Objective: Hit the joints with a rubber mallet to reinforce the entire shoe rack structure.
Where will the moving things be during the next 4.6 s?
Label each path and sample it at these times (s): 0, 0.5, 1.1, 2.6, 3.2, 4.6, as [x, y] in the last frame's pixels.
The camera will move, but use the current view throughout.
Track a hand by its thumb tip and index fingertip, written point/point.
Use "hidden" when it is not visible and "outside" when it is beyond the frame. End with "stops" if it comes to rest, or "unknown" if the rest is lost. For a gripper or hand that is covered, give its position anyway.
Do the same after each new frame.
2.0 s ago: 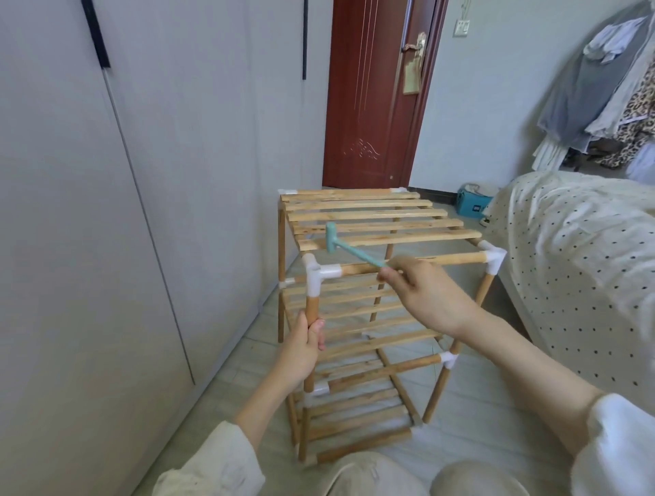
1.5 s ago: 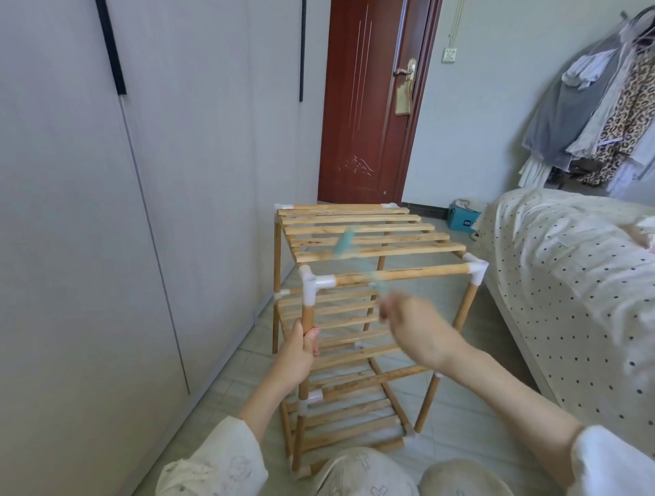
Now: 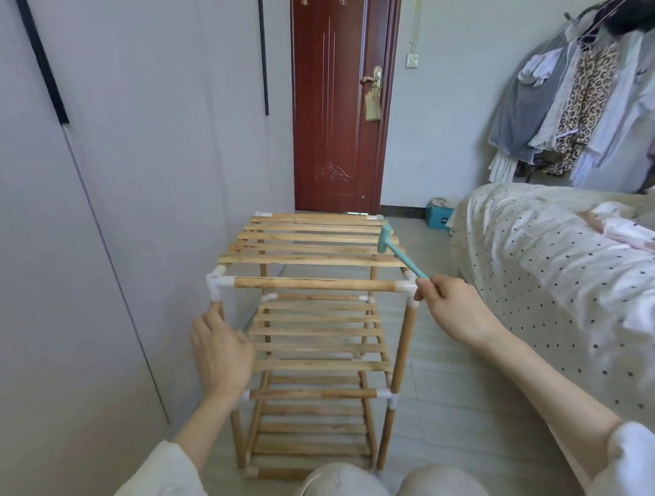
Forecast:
wooden slatted shoe rack: [317, 332] [333, 327] [336, 328] [346, 328] [352, 332] [350, 335]
small teal mallet: [397, 253] [458, 256] [451, 272] [449, 250] [474, 273] [607, 231]
left hand: [233, 332]/[221, 312] [335, 320]/[343, 274] [337, 322]/[345, 278] [336, 260]/[332, 246] [372, 300]/[370, 293] [371, 299]/[367, 292]
right hand: [419, 276]/[414, 298] [484, 278]/[491, 306] [484, 289]/[488, 315] [465, 281]/[461, 309] [487, 297]/[490, 321] [574, 283]/[559, 303]

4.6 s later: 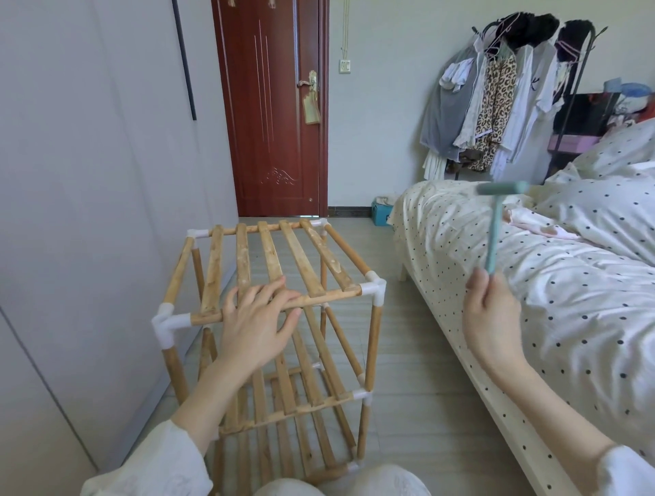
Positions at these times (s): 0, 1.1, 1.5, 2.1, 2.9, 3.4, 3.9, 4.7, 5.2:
wooden slatted shoe rack: [281, 346] [284, 346] [283, 346] [279, 344] [280, 333] [281, 337] [281, 337] [264, 340] [253, 339]
small teal mallet: [495, 223] [475, 311] [376, 299] [402, 300] [472, 272] [462, 290] [406, 283] [432, 286] [420, 292]
left hand: [298, 307]/[298, 299] [297, 308]/[296, 300] [295, 308]/[294, 301] [289, 302]/[292, 299] [313, 304]/[311, 288] [270, 308]/[274, 284] [276, 301]/[271, 264] [224, 298]/[241, 280] [335, 285]/[316, 269]
right hand: [474, 272]/[466, 291] [442, 326]/[447, 333] [411, 320]/[412, 339] [412, 323]/[413, 343] [449, 293]/[443, 301] [450, 308]/[448, 318] [417, 300]/[417, 313] [424, 306]/[418, 317] [414, 315]/[409, 329]

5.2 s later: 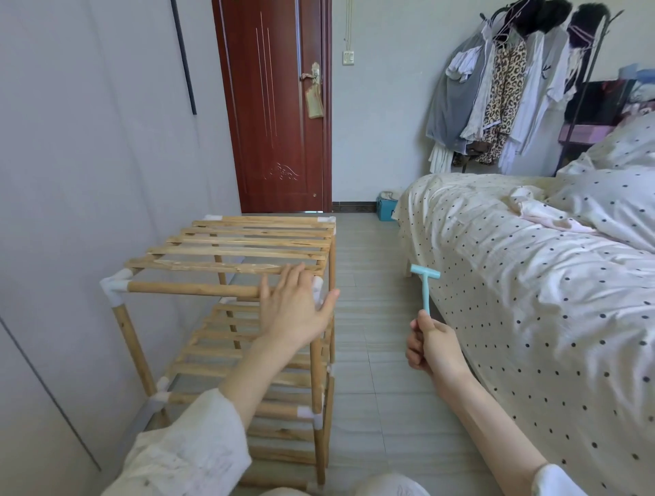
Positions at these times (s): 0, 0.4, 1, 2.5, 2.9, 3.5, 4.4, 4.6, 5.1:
wooden slatted shoe rack: [251, 340] [263, 336] [284, 345] [286, 345] [286, 343] [286, 343] [276, 344] [270, 336] [286, 332]
small teal mallet: [426, 289] [418, 297] [488, 295] [416, 306] [466, 284] [420, 253] [424, 250] [382, 258] [434, 279]
left hand: [336, 282]/[317, 266] [304, 317]/[286, 315] [247, 292]/[255, 275] [247, 294]/[255, 277] [247, 294]/[255, 277] [249, 293]/[256, 279] [220, 296]/[237, 282] [156, 294]/[188, 264] [318, 302]/[310, 283]
right hand: [419, 313]/[414, 328] [414, 318]/[410, 337] [463, 316]/[454, 322] [431, 322]/[422, 336] [462, 304]/[449, 317] [423, 283]/[420, 310] [412, 268]/[398, 286] [385, 279]/[378, 304] [436, 308]/[424, 312]

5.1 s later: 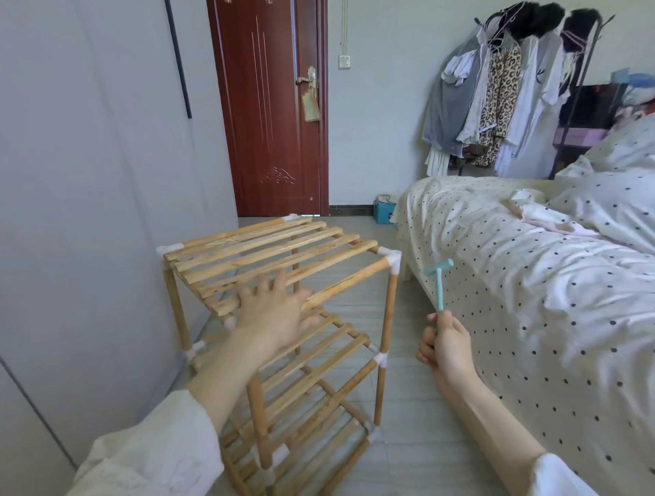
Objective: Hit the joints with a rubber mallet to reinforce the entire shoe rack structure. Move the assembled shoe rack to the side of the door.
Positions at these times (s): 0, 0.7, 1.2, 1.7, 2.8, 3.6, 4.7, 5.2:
wooden slatted shoe rack: [287, 343] [285, 343] [284, 341] [282, 343] [279, 348] [261, 351] [254, 342] [262, 360]
small teal mallet: [439, 286] [494, 296] [448, 265] [465, 229] [371, 361] outside outside hidden
left hand: [320, 311]/[311, 291] [240, 306]/[258, 260] [239, 305]/[260, 259] [237, 304]/[260, 260] [272, 326]/[281, 296] outside outside [175, 330]/[188, 327]
right hand: [441, 316]/[429, 321] [450, 304]/[442, 311] [434, 289]/[421, 307] [442, 277]/[436, 306] [392, 373]/[391, 374] [242, 419]/[237, 400] [216, 426]/[207, 401] [290, 330]/[284, 310]

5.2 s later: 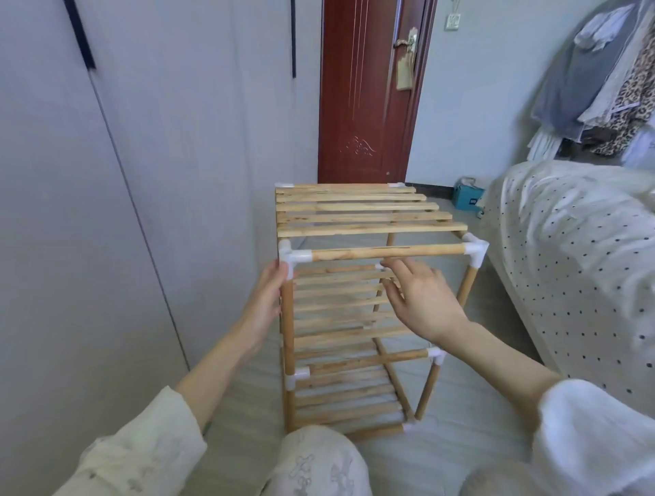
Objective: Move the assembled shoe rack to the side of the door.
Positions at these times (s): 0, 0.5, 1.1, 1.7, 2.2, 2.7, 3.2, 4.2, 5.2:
wooden slatted shoe rack: [358, 302] [365, 264] [402, 122] [425, 18] [425, 21] [406, 43] [370, 56] [307, 97] [292, 119]
left hand: [294, 259]/[297, 261] [296, 211]/[299, 218] [320, 90]/[323, 92] outside [386, 1]/[384, 7] [374, 25]/[376, 28] [343, 41]/[347, 43] [291, 93]/[296, 92] [281, 119]/[283, 119]
right hand: [386, 280]/[381, 263] [425, 205]/[428, 220] [471, 118]/[474, 135] [488, 23]/[493, 19] [468, 19]/[472, 16] [433, 43]/[435, 42] [387, 59]/[388, 57] [315, 99]/[315, 101] [300, 119]/[298, 120]

